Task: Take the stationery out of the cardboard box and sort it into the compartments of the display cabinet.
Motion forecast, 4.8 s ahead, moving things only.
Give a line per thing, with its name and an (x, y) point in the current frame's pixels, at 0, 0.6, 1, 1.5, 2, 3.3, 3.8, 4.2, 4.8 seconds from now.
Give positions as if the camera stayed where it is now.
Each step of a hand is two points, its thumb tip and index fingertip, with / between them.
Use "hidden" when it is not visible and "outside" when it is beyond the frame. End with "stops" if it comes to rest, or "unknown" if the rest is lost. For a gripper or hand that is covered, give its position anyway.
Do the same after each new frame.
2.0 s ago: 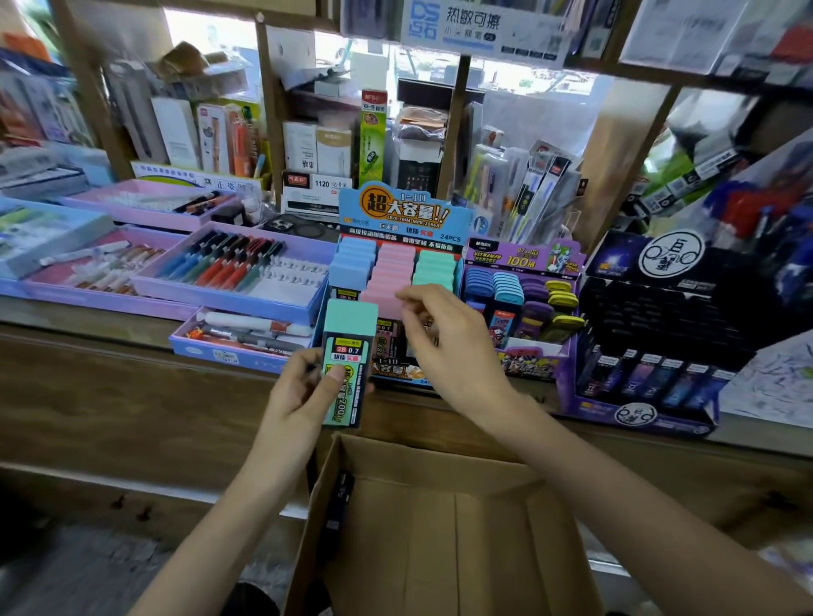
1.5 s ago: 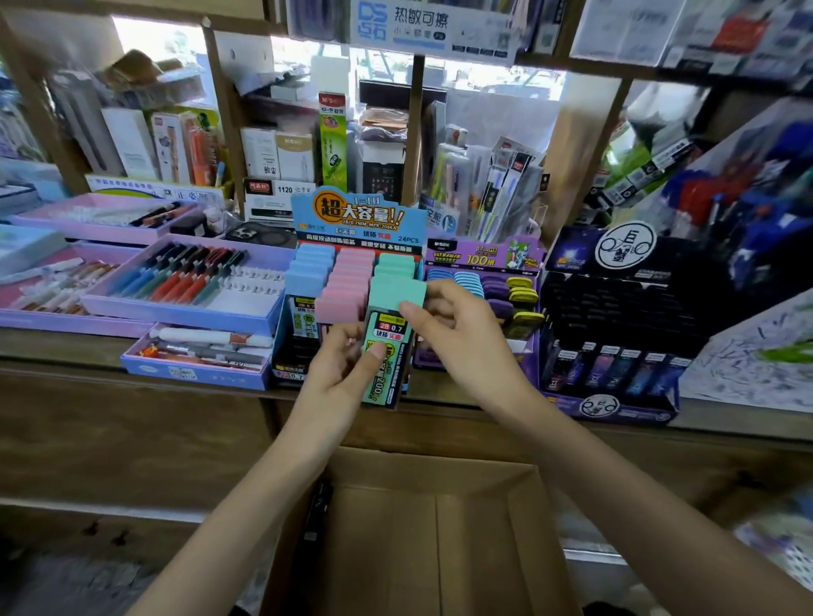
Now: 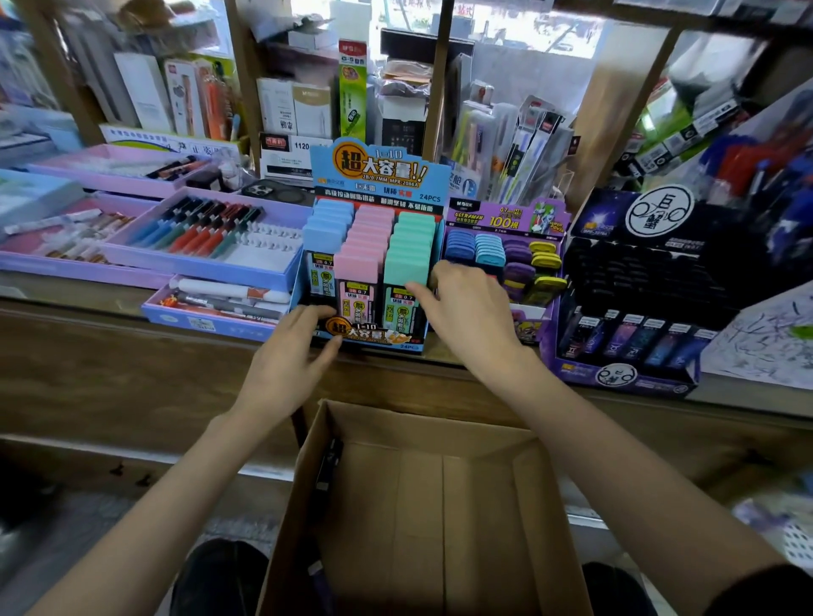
teal lead tube with black cap: hidden outside outside outside outside (406, 518) (410, 489) (413, 505) (472, 489)
purple-pink lead tube with black cap: hidden hidden hidden (327, 484) (379, 509) (404, 491) (404, 491) (395, 496) (454, 472)
blue lead tube with black cap: hidden hidden hidden (344, 498) (387, 530) (403, 524) stops
dark violet lead tube with black cap: (318, 578) (318, 578) (318, 578) (318, 578) (318, 578) (318, 578) (358, 530) (361, 526) (372, 503)
left hand: (337, 333)/(334, 306) (303, 486)/(305, 472) (301, 486)/(307, 474) (301, 485)/(304, 475) (301, 485)/(303, 476) (342, 487)/(340, 463) (370, 527)/(331, 521) (361, 527)/(347, 518) (370, 502)/(356, 501)
right hand: (408, 276)/(436, 283) (376, 491)/(366, 468) (344, 475)/(323, 449) (362, 496)/(344, 464) (405, 537)/(381, 500) (422, 530)/(414, 515) (417, 494)/(411, 471) (416, 521)/(415, 502) (458, 504)/(463, 494)

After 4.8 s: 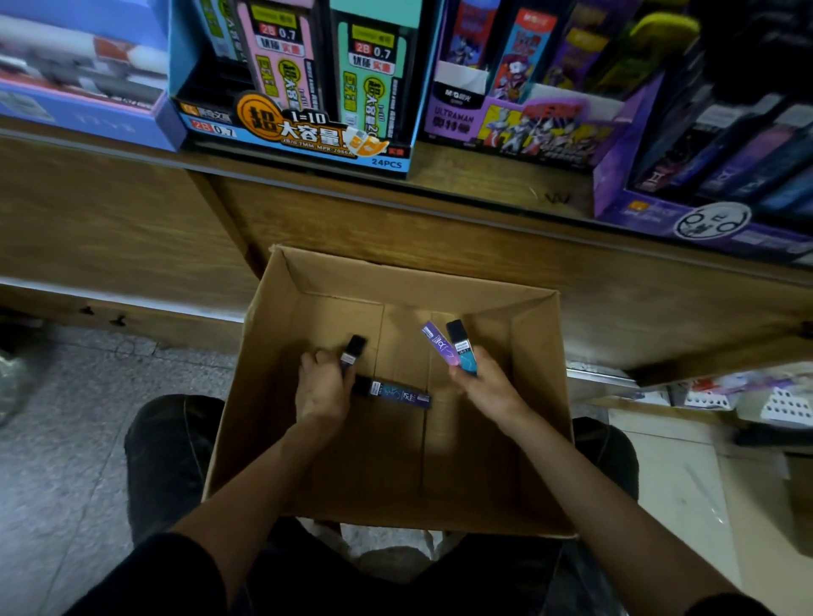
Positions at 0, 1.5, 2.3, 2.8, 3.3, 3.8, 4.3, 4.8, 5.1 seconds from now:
teal lead tube with black cap: (464, 351) (446, 318) (750, 208) outside (727, 152) (753, 150) stops
purple-pink lead tube with black cap: (442, 345) (440, 337) outside (779, 184) outside outside outside outside outside
blue lead tube with black cap: (393, 392) (408, 244) (590, 118) (547, 145) (584, 142) (636, 174) (566, 183) (606, 200) (604, 203)
dark violet lead tube with black cap: (348, 362) (394, 304) (625, 192) (590, 188) (670, 171) outside (627, 165) (683, 178) (676, 186)
left hand: (348, 359)/(333, 357) (459, 295)/(445, 292) (645, 198)/(600, 216) (617, 170)/(564, 208) (663, 154)/(616, 200) (750, 122)/(691, 168) (611, 150)/(615, 131) (654, 157)/(660, 136) (648, 160)/(650, 149)
right hand: (447, 365)/(453, 353) (410, 337)/(408, 306) outside outside (788, 89)/(773, 91) (728, 211)/(698, 209) outside outside outside

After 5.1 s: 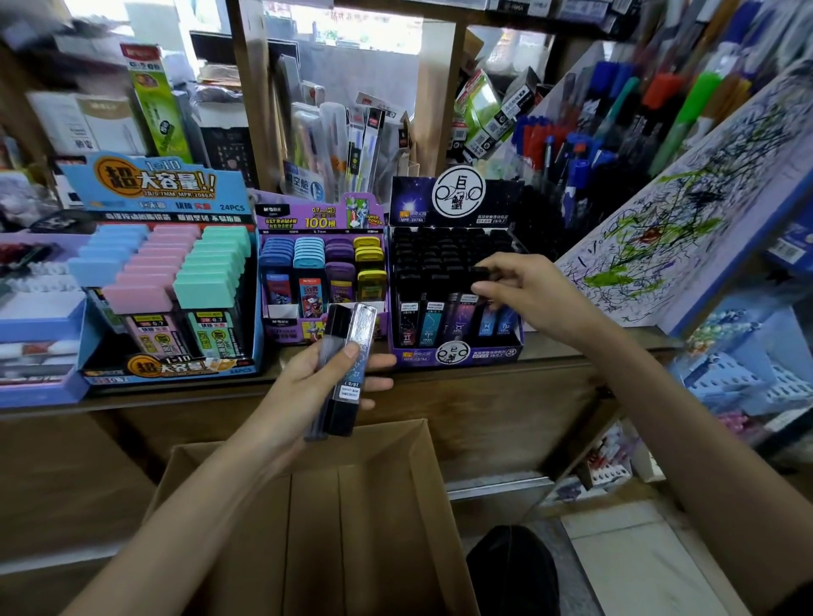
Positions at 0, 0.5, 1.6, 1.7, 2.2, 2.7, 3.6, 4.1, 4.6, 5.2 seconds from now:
purple-pink lead tube with black cap: (465, 310) (453, 319) hidden hidden (450, 318) stops
blue lead tube with black cap: (352, 368) (344, 373) (399, 366) (406, 366) (494, 304) (485, 307) hidden hidden hidden (493, 315)
dark violet lead tube with black cap: (328, 368) (323, 360) (326, 330) (335, 333) (371, 352) (388, 362) (427, 359) (521, 294) (505, 305) (517, 313)
left hand: (357, 346)/(374, 334) (354, 345)/(373, 338) (373, 339)/(374, 328) (381, 333)/(384, 325) (376, 322)/(396, 345) (394, 341)/(389, 355) (438, 340)/(439, 341) (483, 297)/(475, 271) (470, 308)/(475, 268) (467, 309)/(475, 267)
right hand: (473, 286)/(466, 283) (444, 289)/(455, 301) (376, 314)/(371, 312) (382, 318)/(378, 316) (512, 271)/(512, 265) (499, 277)/(494, 266) (463, 313)/(455, 316) (531, 260)/(531, 261) (507, 281)/(507, 277) (513, 280)/(508, 276)

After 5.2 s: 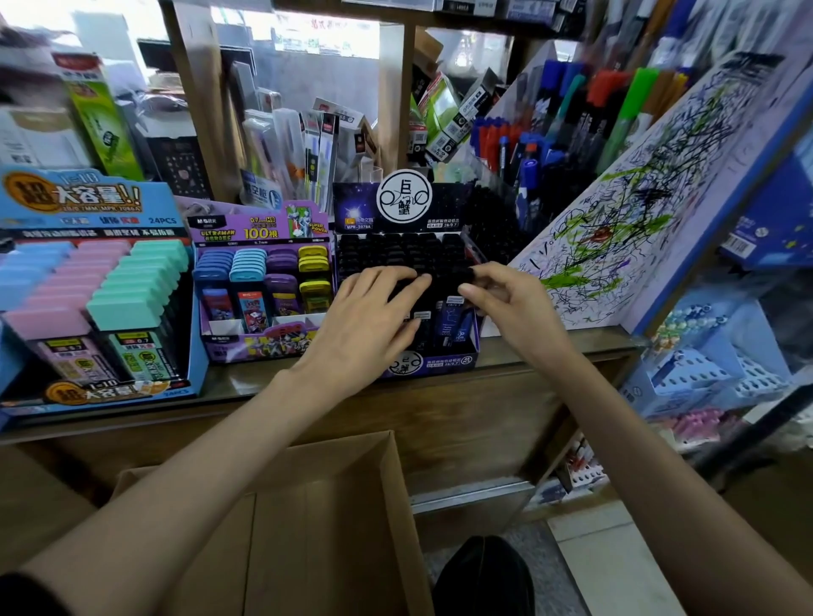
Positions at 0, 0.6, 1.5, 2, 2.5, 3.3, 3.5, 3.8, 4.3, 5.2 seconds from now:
left hand: (413, 318)/(420, 273) (395, 306)/(390, 256) (371, 263)/(341, 249) (365, 244)/(344, 224) (363, 242)/(353, 219) (386, 249)/(386, 230) (393, 239)/(384, 222) (357, 344)/(343, 320) (365, 353)/(345, 323) (259, 367)/(259, 325)
right hand: (460, 286)/(453, 282) (451, 290)/(473, 325) (459, 241)/(463, 232) (452, 231)/(457, 220) (450, 234)/(454, 220) (422, 248)/(412, 233) (423, 243)/(417, 225) (479, 311)/(477, 298) (448, 340)/(468, 311) (301, 309)/(282, 275)

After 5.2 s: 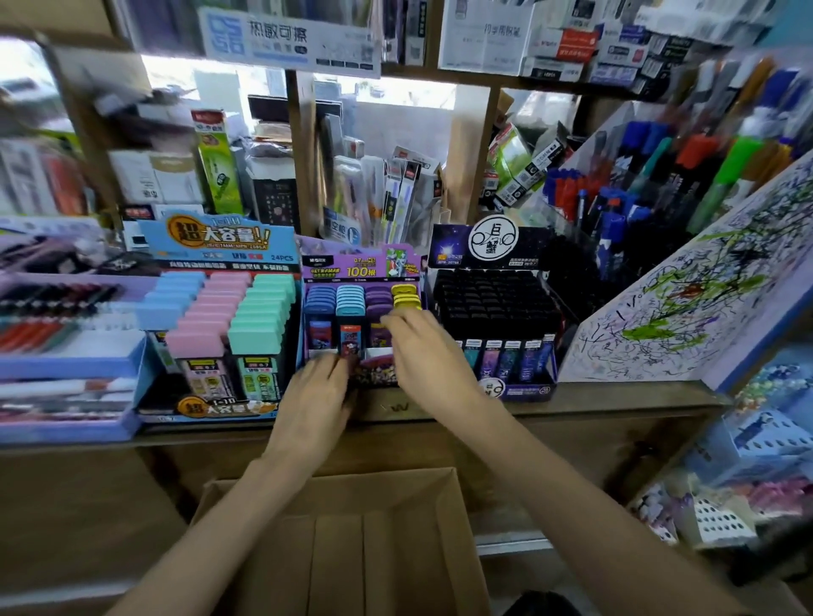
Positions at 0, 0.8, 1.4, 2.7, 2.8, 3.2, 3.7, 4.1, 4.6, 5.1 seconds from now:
left hand: (350, 395)/(352, 356) (348, 358)/(328, 315) (327, 383)/(321, 344) (405, 378)/(409, 357) (402, 378)/(409, 363) (355, 377)/(357, 360) (347, 379)/(341, 341) (348, 376)/(339, 336) (314, 379)/(317, 351) (177, 305)/(156, 282)
right hand: (396, 345)/(380, 312) (390, 329)/(377, 304) (377, 361)/(365, 339) (447, 395)/(445, 377) (447, 394)/(444, 380) (415, 361)/(403, 346) (395, 364)/(386, 316) (395, 378)/(381, 321) (380, 364)/(361, 323) (240, 296)/(272, 270)

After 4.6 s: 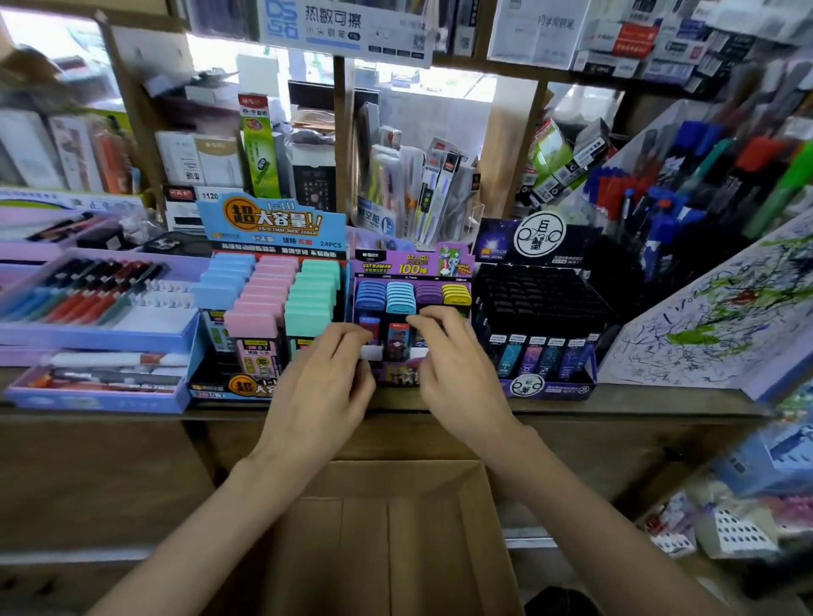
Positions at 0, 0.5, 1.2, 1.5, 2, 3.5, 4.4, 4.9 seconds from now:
left hand: (364, 365)/(368, 337) (231, 286)/(210, 262) (229, 286)/(216, 263) (230, 266)/(227, 253) (232, 261)/(231, 249) (268, 342)/(268, 311) (244, 318)/(240, 280) (223, 278)/(219, 255)
right hand: (427, 354)/(410, 313) (295, 280)/(322, 256) (309, 289)/(336, 258) (307, 286)/(323, 259) (298, 281)/(319, 246) (310, 346)/(330, 302) (313, 284)/(340, 264) (305, 276)/(333, 257)

